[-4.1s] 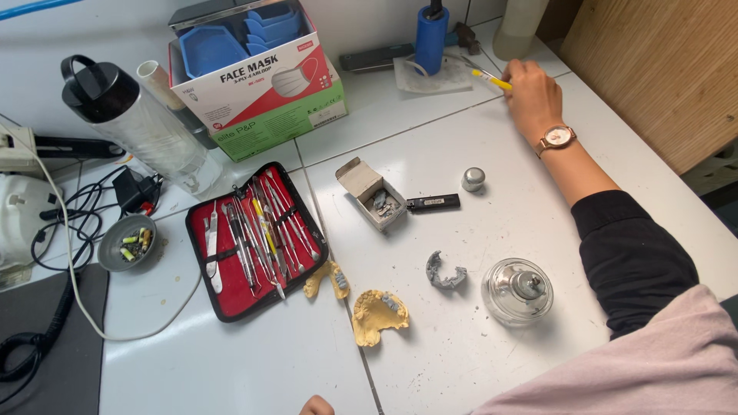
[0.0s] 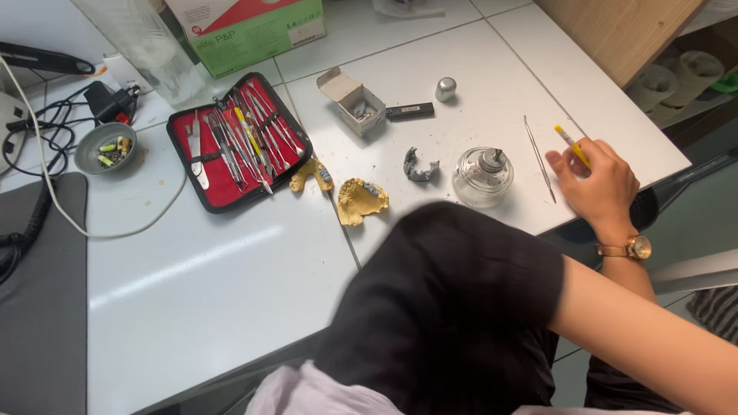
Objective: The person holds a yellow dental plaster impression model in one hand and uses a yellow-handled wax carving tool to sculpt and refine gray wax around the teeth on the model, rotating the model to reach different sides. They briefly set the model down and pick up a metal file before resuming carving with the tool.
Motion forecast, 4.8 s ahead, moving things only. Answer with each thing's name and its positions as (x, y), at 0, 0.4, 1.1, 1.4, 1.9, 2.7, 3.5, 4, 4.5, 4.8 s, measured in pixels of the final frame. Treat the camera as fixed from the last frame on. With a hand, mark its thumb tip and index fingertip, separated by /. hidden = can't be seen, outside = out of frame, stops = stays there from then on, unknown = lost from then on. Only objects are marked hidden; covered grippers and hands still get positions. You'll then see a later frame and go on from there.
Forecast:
yellow-handled wax carving knife: (575, 149) (564, 169) (481, 238) (466, 281) (451, 319) (442, 328) (442, 330) (449, 329) stops
yellow plaster upper-jaw dental model: (362, 201) (362, 201) (377, 226) (379, 226) (383, 237) (384, 243) (383, 243) (384, 242) (385, 241) (384, 233)
right hand: (531, 146)/(555, 160) (545, 155)/(538, 159) (434, 245)/(439, 236) (422, 260)/(436, 255) (407, 289)/(421, 281) (401, 293)/(416, 293) (401, 294)/(416, 294) (404, 291)/(422, 293) stops

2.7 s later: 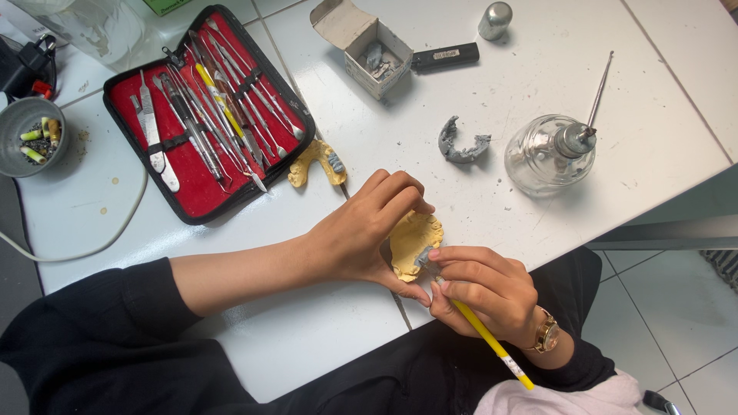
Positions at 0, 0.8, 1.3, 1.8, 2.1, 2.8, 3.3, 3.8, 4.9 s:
yellow-handled wax carving knife: (480, 326) (480, 328) (490, 330) (489, 328) (492, 325) (493, 326) (496, 322) (506, 316) (504, 314)
left hand: (422, 302)/(420, 214) (421, 308)/(419, 214) (422, 307)/(428, 213) (423, 302)/(432, 213) (426, 289)/(439, 204) (419, 309)/(469, 225) (417, 308)/(476, 224) (417, 304)/(482, 224) (415, 303)/(482, 220)
right hand: (429, 284)/(448, 287) (428, 285)/(448, 287) (434, 283)/(456, 288) (434, 279)/(454, 286) (437, 279)/(455, 283) (438, 280)/(455, 284) stops

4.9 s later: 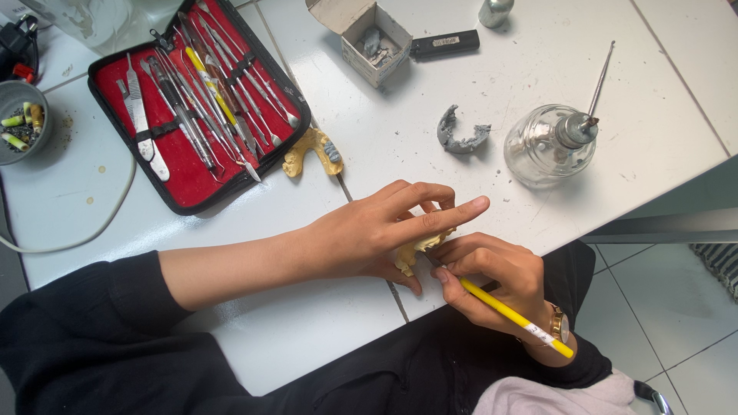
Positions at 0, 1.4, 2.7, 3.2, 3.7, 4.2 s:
left hand: (411, 296)/(480, 212) (413, 291)/(485, 232) (410, 288)/(481, 234) (411, 288)/(482, 235) (411, 290)/(478, 230) (412, 291)/(476, 230)

